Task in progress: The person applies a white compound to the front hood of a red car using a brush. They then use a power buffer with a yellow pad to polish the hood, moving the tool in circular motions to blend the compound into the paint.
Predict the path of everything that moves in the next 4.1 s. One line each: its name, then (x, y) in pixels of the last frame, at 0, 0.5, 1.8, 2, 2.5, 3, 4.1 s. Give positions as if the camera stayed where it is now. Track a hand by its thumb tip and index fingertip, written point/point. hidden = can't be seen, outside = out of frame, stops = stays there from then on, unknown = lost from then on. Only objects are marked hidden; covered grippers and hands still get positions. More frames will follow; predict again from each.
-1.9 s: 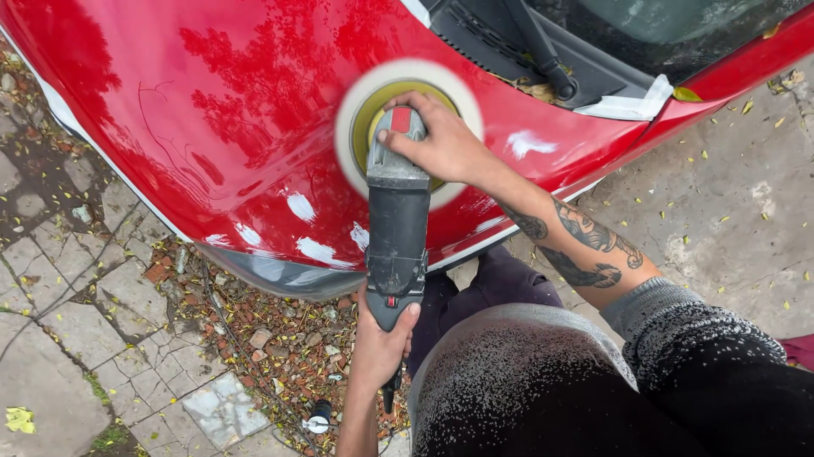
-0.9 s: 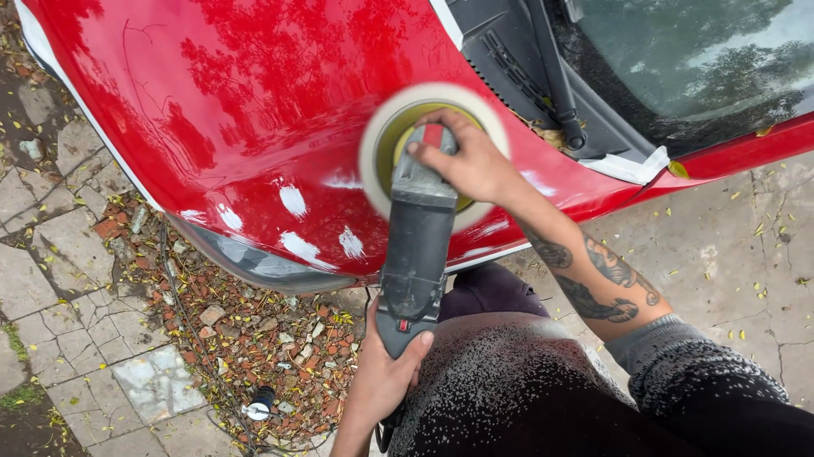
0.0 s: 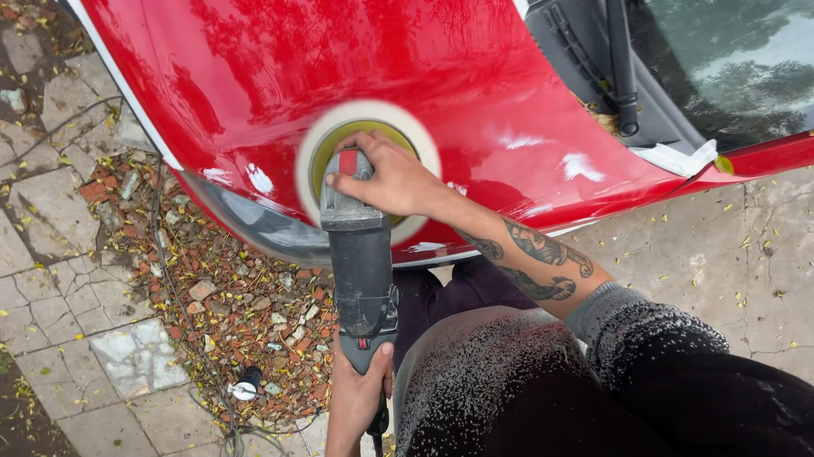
gray power buffer with yellow and white pad: (357, 231) (395, 216) (356, 233) (351, 237) (451, 209) (543, 187) (378, 214)
left hand: (391, 342)/(361, 320) (418, 325)/(384, 298) (409, 328)/(379, 309) (405, 327)/(377, 311) (471, 317)/(417, 286) (532, 307)/(472, 257) (425, 316)/(393, 298)
right hand: (331, 181)/(345, 146) (381, 167)/(388, 133) (319, 196)/(312, 201) (312, 199)/(307, 206) (452, 154)/(430, 163) (578, 124)/(541, 128) (355, 165)/(339, 179)

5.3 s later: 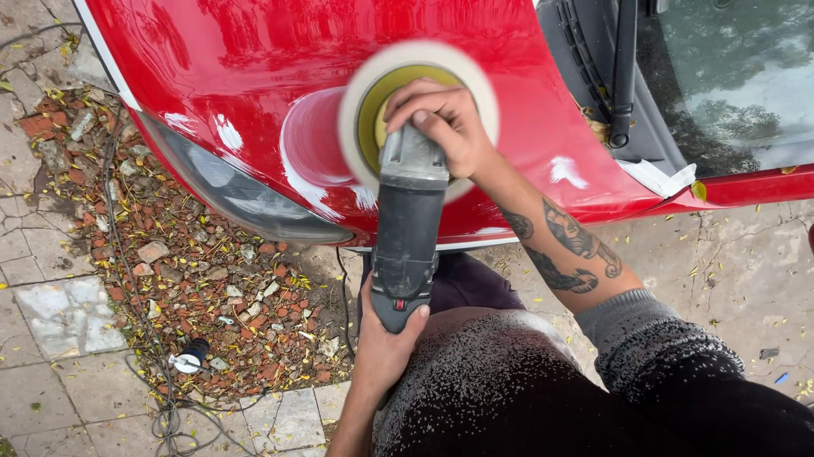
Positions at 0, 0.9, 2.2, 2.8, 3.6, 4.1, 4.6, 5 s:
gray power buffer with yellow and white pad: (412, 189) (372, 172) (333, 167) (287, 186) (532, 194) (436, 215) (317, 229) (410, 229)
left hand: (428, 311)/(377, 270) (402, 293)/(353, 265) (369, 285)/(334, 260) (342, 293)/(321, 281) (511, 316)/(456, 264) (432, 332)/(383, 282) (358, 334)/(326, 303) (422, 337)/(377, 299)
right hand: (421, 120)/(395, 130) (368, 101)/(345, 115) (317, 94)/(297, 108) (250, 124)/(238, 138) (571, 133)/(537, 135) (461, 152)/(430, 149) (301, 180)/(280, 181) (422, 178)/(396, 176)

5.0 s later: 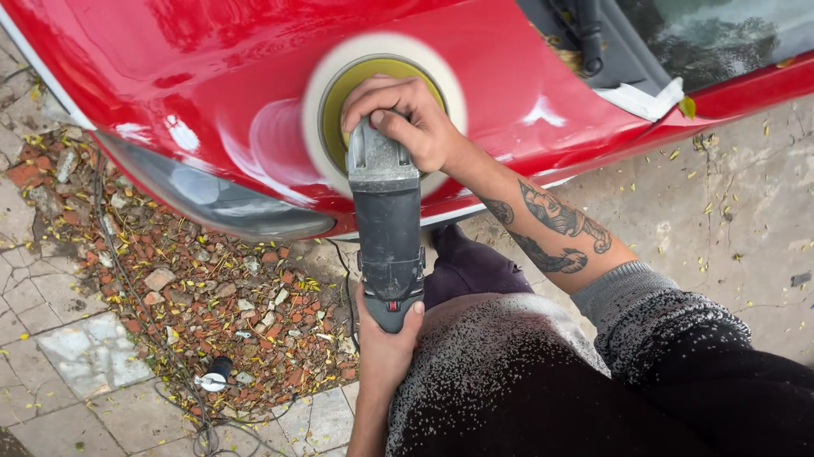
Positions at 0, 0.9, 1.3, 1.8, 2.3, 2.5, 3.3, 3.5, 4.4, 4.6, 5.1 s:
gray power buffer with yellow and white pad: (384, 189) (478, 191) (357, 226) (385, 229) (506, 212) (541, 212) (522, 218) (424, 236) (424, 257) (479, 247) (596, 225)
left hand: (419, 303)/(369, 273) (487, 306)/(424, 269) (411, 323)/(367, 299) (432, 326)/(383, 306) (515, 320)/(456, 284) (539, 318)/(480, 281) (506, 321)/(458, 278) (450, 335)/(398, 306) (450, 339)/(406, 308) (484, 331)/(436, 300) (560, 314)/(508, 266)
right hand: (381, 126)/(354, 131) (503, 128)/(471, 127) (337, 169)/(314, 175) (375, 184)/(350, 184) (539, 163)/(507, 163) (583, 159)/(550, 158) (546, 185)/(522, 182) (425, 204)/(403, 200) (430, 231)/(409, 231) (506, 213)/(480, 215) (657, 189)/(624, 182)

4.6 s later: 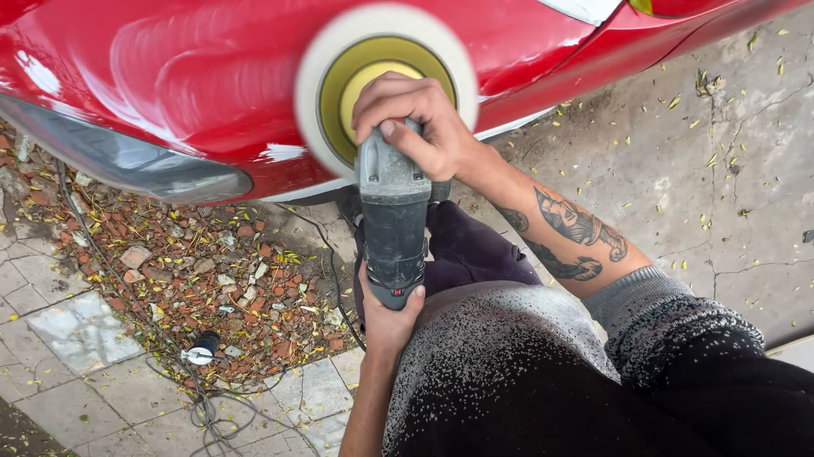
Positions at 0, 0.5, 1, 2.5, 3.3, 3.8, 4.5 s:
gray power buffer with yellow and white pad: (394, 188) (524, 153) (438, 175) (431, 165) (426, 160) (253, 201) (327, 155)
left hand: (419, 288)/(370, 256) (497, 264)/(440, 213) (444, 279)/(391, 235) (438, 281)/(378, 238) (435, 281)/(378, 240) (321, 302)/(290, 278) (370, 280)/(324, 249)
right hand: (393, 134)/(366, 140) (576, 92)/(540, 90) (450, 115)/(422, 116) (454, 92)/(419, 95) (454, 82)/(418, 85) (200, 143)/(176, 146) (309, 70)/(279, 78)

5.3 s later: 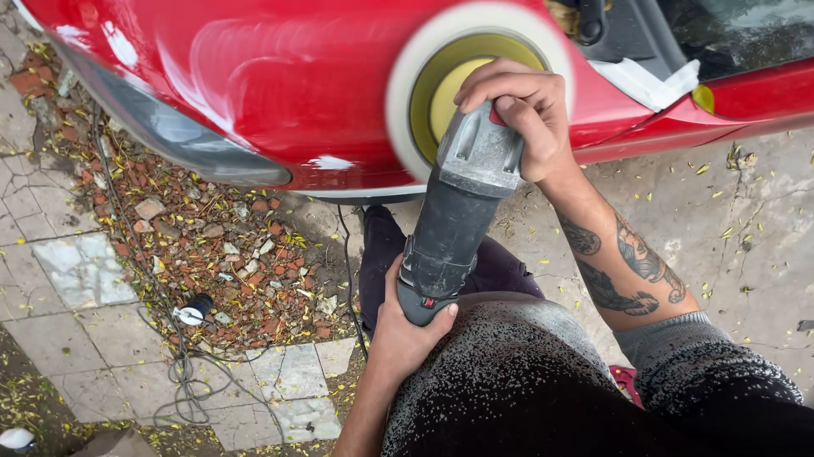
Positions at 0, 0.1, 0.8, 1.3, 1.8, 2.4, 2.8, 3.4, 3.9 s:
gray power buffer with yellow and white pad: (469, 182) (423, 183) (244, 166) (434, 149) (459, 147) (252, 153) (200, 145) (374, 114) (395, 97)
left hand: (453, 310)/(400, 254) (423, 309)/(372, 257) (300, 287)/(282, 267) (416, 286)/(367, 233) (437, 288)/(382, 236) (293, 285)/(263, 246) (259, 266)/(242, 242) (379, 273)/(332, 220) (399, 272)/(351, 210)
right hand: (505, 110)/(468, 111) (439, 113)/(406, 118) (195, 92)/(172, 99) (468, 64)/(432, 68) (501, 62)/(462, 64) (215, 69)/(191, 81) (137, 64)/(123, 77) (395, 22)/(362, 29) outside

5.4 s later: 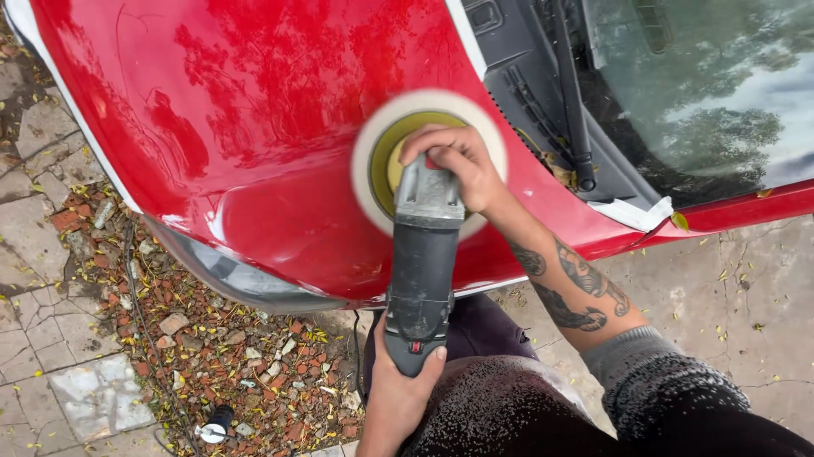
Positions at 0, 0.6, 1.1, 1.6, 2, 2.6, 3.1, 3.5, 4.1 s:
gray power buffer with yellow and white pad: (426, 226) (423, 253) (281, 298) (381, 230) (460, 215) (256, 276) (402, 246) (476, 236) (279, 287)
left hand: (438, 347)/(388, 306) (442, 373)/(395, 329) (337, 392)/(335, 403) (408, 350)/(373, 320) (460, 350)/(408, 297) (314, 376)/(301, 374) (418, 366)/(370, 327) (469, 367)/(416, 309) (330, 390)/(320, 389)
right hand: (439, 156)/(408, 164) (435, 181)/(408, 189) (243, 256)/(230, 265) (375, 156)/(351, 171) (486, 144)/(452, 149) (219, 226)/(203, 237) (406, 179)/(380, 191) (505, 173)/(472, 171) (249, 243)/(230, 251)

